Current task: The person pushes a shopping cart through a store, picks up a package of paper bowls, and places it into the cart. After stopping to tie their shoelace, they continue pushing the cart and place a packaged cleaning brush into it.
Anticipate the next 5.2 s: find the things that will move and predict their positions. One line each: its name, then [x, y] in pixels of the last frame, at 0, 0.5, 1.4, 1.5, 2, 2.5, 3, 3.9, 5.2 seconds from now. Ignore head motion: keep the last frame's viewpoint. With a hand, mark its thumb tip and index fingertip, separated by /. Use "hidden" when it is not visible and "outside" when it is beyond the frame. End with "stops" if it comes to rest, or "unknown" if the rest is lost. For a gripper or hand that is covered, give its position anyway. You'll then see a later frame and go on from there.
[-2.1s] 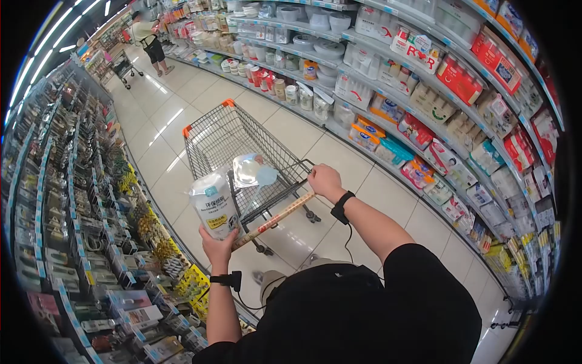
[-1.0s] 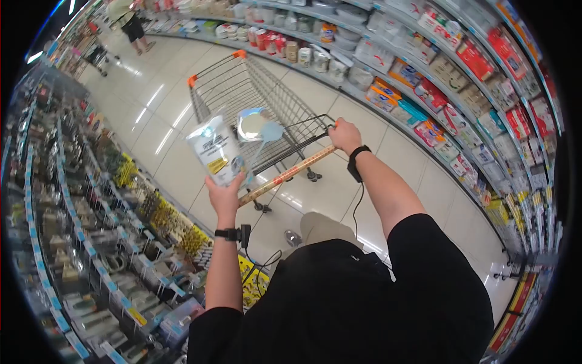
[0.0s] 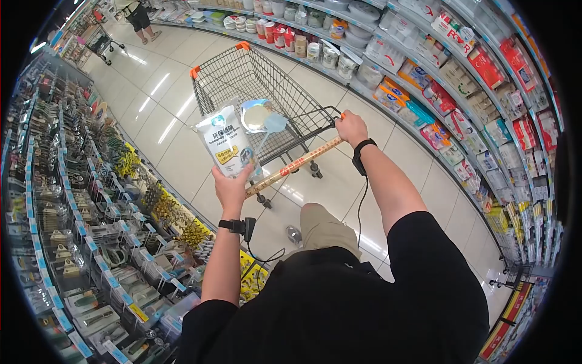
wire shopping cart with orange corners: [259, 109] [258, 107] [242, 78] [237, 73] [216, 56] [163, 102] stops
white package of paper bowls: [226, 142] [229, 142] [210, 103] [205, 99] [193, 65] [262, 26] [294, 28] [323, 60] [319, 57]
left hand: [249, 165]/[226, 164] [249, 167]/[225, 163] [235, 119]/[209, 116] [230, 113]/[204, 110] [218, 75]/[194, 75] [257, 42]/[243, 29] [252, 42]/[241, 25] [262, 73]/[263, 64] [285, 109]/[284, 109]
right hand: [340, 120]/[345, 119] [339, 121]/[343, 121] [304, 70]/[310, 71] [297, 65]/[303, 65] [274, 47]/[275, 39] [291, 5]/[286, 16] [324, 18]/[322, 23] [332, 56]/[332, 61] [323, 57]/[326, 60]

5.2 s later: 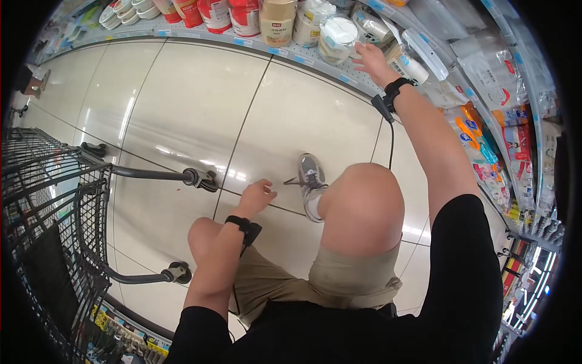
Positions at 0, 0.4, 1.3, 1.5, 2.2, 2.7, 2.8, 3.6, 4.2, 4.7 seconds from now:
left hand: [275, 193]/[269, 185] [273, 198]/[267, 190] [263, 204]/[257, 198] [273, 206]/[269, 198] [307, 198]/[308, 186] [317, 187]/[313, 187] [318, 188]/[315, 187] [282, 187]/[273, 185] [311, 193]/[315, 187] [303, 199]/[306, 196]
right hand: [354, 43]/[354, 48] [367, 38]/[365, 40] [364, 30]/[365, 42] [347, 73]/[348, 78] [325, 189]/[319, 181] [319, 190]/[320, 189] [321, 190]/[320, 190] [320, 184]/[311, 184] [322, 187]/[321, 190] [327, 186]/[327, 190]

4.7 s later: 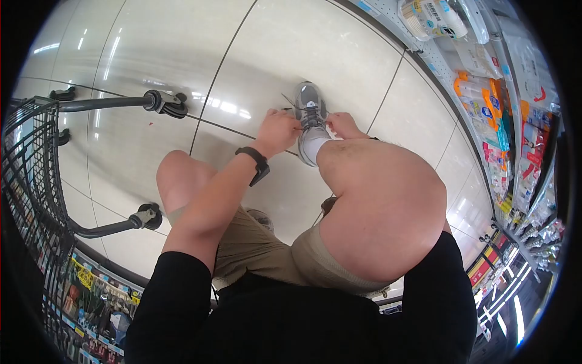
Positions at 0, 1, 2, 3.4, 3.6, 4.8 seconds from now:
left hand: [294, 133]/[298, 130] [288, 122]/[283, 122] [304, 120]/[304, 127] [300, 128]/[294, 131] [297, 127]/[290, 130] unknown
right hand: [325, 123]/[325, 127] [332, 126]/[333, 125] [317, 107]/[317, 109] [329, 130]/[334, 128] [333, 131]/[336, 129] [456, 102]/[453, 102]

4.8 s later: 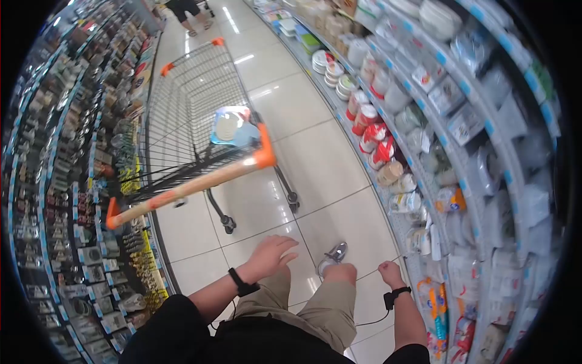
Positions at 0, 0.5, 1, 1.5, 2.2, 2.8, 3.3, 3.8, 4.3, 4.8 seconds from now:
wire shopping cart with orange corners: [198, 127] [161, 133] [175, 157] [193, 196] [156, 231] [169, 267] [173, 273] [186, 273] [180, 280] [173, 291]
packaged white cleaning brush: hidden hidden [128, 238] [128, 238] [128, 238] [128, 238] [128, 238] [198, 300] [216, 304] [171, 314]
left hand: [296, 257]/[295, 244] [149, 211]/[144, 214] [177, 266]/[163, 266] [209, 326]/[203, 328] [214, 333]/[209, 334] outside [128, 279]/[125, 275] [224, 293]/[215, 292] [234, 298]/[235, 300] [196, 302]/[192, 304]
right hand: [380, 267]/[380, 268] [350, 271]/[351, 267] [332, 228]/[333, 214] [336, 228]/[326, 206] [281, 217]/[273, 192] [259, 250]/[247, 222] [259, 246]/[248, 224] [270, 245]/[258, 225] [272, 252]/[257, 233] [263, 255]/[250, 235]

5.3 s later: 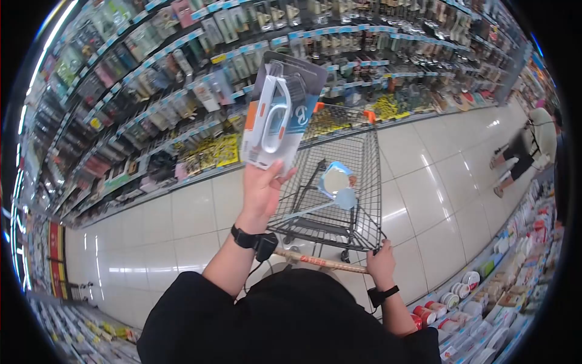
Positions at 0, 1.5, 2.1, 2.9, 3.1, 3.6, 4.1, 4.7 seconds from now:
wire shopping cart with orange corners: [329, 191] [328, 191] [321, 192] [286, 201] [282, 207] [278, 223] [244, 219] [216, 223]
packaged white cleaning brush: [282, 111] [278, 173] [297, 210] [309, 235] [300, 219] [284, 211] [214, 244] [224, 260]
left hand: [280, 161]/[267, 140] [241, 167]/[242, 164] [259, 205]/[274, 198] [306, 263]/[307, 244] [299, 253]/[294, 235] [294, 253]/[287, 236] [217, 269]/[211, 263] [211, 284]/[209, 275]
right hand: [371, 252]/[385, 241] [379, 239]/[389, 223] [374, 240]/[382, 222] [362, 242]/[368, 222] [357, 242]/[363, 222] [352, 243]/[355, 224] [306, 247]/[313, 226] [277, 239]/[281, 221]

